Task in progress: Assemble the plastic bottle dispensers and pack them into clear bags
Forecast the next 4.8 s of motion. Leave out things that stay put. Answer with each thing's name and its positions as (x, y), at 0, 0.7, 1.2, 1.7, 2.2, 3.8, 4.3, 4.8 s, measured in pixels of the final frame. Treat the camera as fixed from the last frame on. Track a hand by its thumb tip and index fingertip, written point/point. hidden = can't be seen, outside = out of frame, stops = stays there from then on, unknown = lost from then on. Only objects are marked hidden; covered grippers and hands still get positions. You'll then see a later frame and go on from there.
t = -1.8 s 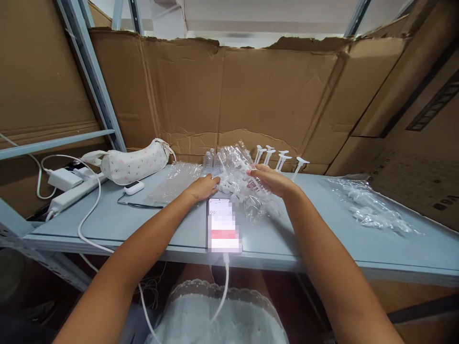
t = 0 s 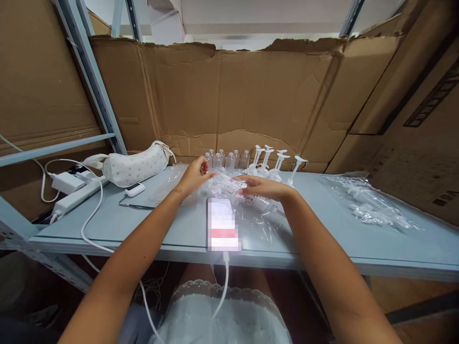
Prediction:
clear bag with packed dispenser: (242, 194) (242, 159) (245, 161) (246, 161) (250, 163) hidden (240, 194) (240, 195)
small white nozzle tip: hidden hidden hidden hidden (222, 182) (214, 156) (208, 163) (210, 172)
left hand: (215, 174)/(210, 169) (197, 156)/(199, 156) (219, 194)/(227, 190) (220, 193)/(227, 194) (219, 192)/(225, 189) (215, 160)/(214, 157) (205, 164)/(207, 163) (206, 173)/(208, 172)
right hand: (237, 193)/(228, 183) (254, 171)/(245, 153) (252, 165)/(247, 156) (249, 163)/(248, 157) (253, 161)/(253, 156) unknown

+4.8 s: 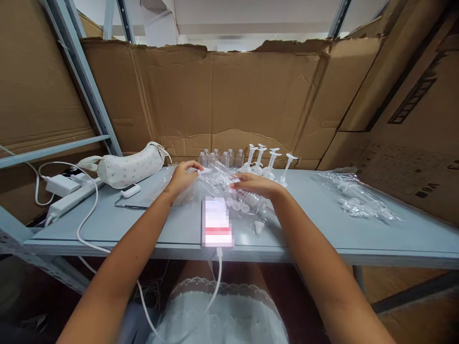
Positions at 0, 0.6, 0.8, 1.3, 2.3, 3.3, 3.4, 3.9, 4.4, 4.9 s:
clear bag with packed dispenser: (233, 193) (236, 164) (238, 162) (239, 164) (232, 191) (229, 188) (229, 191) (229, 193) (223, 211) (224, 209)
small white nozzle tip: hidden hidden hidden (225, 191) (201, 169) hidden hidden hidden hidden hidden
left hand: (200, 172)/(202, 172) (193, 167)/(195, 163) (216, 183)/(218, 181) (224, 194)/(226, 197) (198, 167)/(202, 167) (222, 194)/(228, 188) (221, 197)/(228, 190) (219, 200)/(226, 186) (214, 179)/(216, 171) (209, 177)/(212, 168)
right hand: (229, 188)/(230, 189) (245, 163)/(240, 159) (244, 161)/(240, 158) (242, 162)/(241, 160) (227, 185)/(231, 188) (235, 164)/(234, 164) (234, 166)/(235, 163) (236, 166)/(238, 164) (224, 177)/(222, 175) (227, 174)/(227, 172)

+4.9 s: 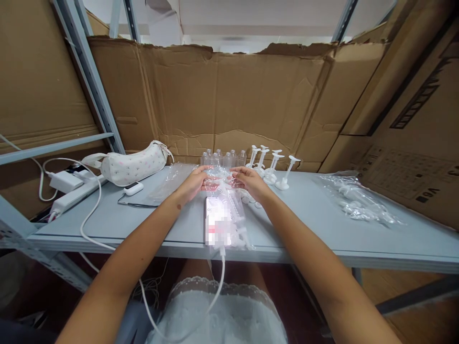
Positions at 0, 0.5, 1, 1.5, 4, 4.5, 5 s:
clear bag with packed dispenser: (227, 208) (228, 209) (230, 211) (233, 213) (342, 193) (348, 191) (348, 191)
left hand: (212, 176)/(215, 168) (210, 167)/(213, 165) (211, 168)/(214, 167) (217, 174)/(213, 173) (215, 188)/(218, 182) (212, 187)/(215, 186) (215, 183)/(212, 185)
right hand: (230, 174)/(230, 172) (234, 168)/(237, 172) (239, 168)/(237, 165) (241, 169)/(237, 172) (337, 196)/(344, 190) (296, 157)/(296, 157) (224, 165)/(232, 158)

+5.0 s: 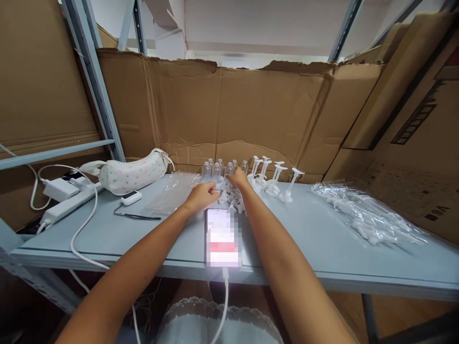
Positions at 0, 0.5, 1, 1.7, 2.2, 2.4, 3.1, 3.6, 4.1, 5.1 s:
clear dispenser barrel: (229, 171) (234, 166) (245, 176) (235, 191) (235, 190) (237, 195) (235, 194) (234, 189) (233, 187) (238, 188)
long white dispenser nozzle: (217, 192) (217, 189) (211, 182) (215, 189) (218, 189) (220, 191) (216, 195) (215, 194) (215, 191) (220, 193)
left hand: (217, 194)/(214, 197) (223, 191)/(222, 191) (217, 178)/(214, 179) (221, 184)/(218, 192) (223, 191)/(219, 190) (224, 194)/(224, 189) (218, 200)/(218, 196) (217, 197)/(216, 193) (218, 194)/(217, 190) (225, 196)/(223, 199)
right hand: (226, 176)/(234, 168) (232, 168)/(238, 166) (245, 175)/(248, 165) (233, 196)/(234, 184) (233, 194)/(236, 188) (239, 184)/(241, 190) (235, 200)/(238, 189) (239, 194)/(239, 176) (243, 188)/(241, 172) (249, 177)/(244, 174)

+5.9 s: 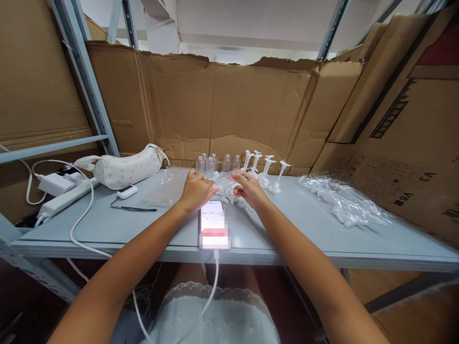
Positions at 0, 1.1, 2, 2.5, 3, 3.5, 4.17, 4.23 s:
white plunger with cap: (280, 176) (297, 161) (261, 167) (252, 171) (251, 173) (250, 172) (240, 175) (240, 177)
left hand: (218, 190)/(212, 191) (214, 182)/(213, 181) (219, 191)/(217, 179) (218, 192)/(216, 177) (219, 191)/(219, 186) (219, 189)/(216, 174) stops
right hand: (230, 173)/(234, 175) (284, 159)/(281, 159) (249, 168)/(245, 165) (241, 172)/(237, 172) (236, 176)/(234, 178) (238, 170)/(238, 176) (247, 167)/(242, 164) (242, 169)/(237, 170)

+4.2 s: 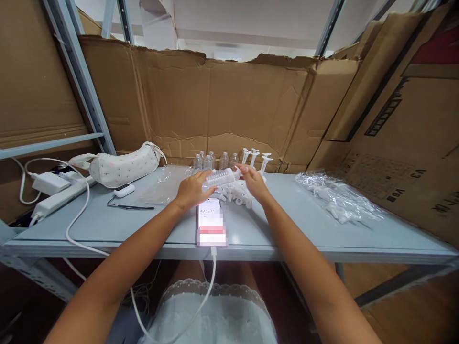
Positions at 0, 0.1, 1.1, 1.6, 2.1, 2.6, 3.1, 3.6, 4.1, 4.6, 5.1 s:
clear dispenser barrel: (220, 178) (220, 179) (229, 175) (229, 174) (244, 164) (245, 164) (227, 173) (213, 185) (222, 171) (219, 173) (212, 182)
white plunger with cap: (237, 173) (237, 175) (243, 172) (243, 171) (259, 167) (258, 167) (241, 172) (229, 178) (238, 168) (237, 170) (229, 176)
empty clear plastic bag: (161, 185) (161, 185) hidden (170, 184) (146, 150) (166, 140) (204, 187) (206, 208) (149, 232) (130, 218) (134, 199)
long white dispenser nozzle: hidden hidden (211, 178) (211, 177) (221, 159) (223, 158) (205, 176) (185, 197) (196, 175) (194, 179) (186, 191)
right hand: (243, 165)/(239, 162) (239, 167)/(233, 168) (242, 168)/(246, 172) (243, 167)/(247, 171) (260, 160)/(263, 165) (260, 161)/(263, 167) (242, 165)/(243, 170) (229, 175)/(227, 178) (241, 166)/(242, 167) (238, 168)/(239, 169) (229, 171)/(230, 173)

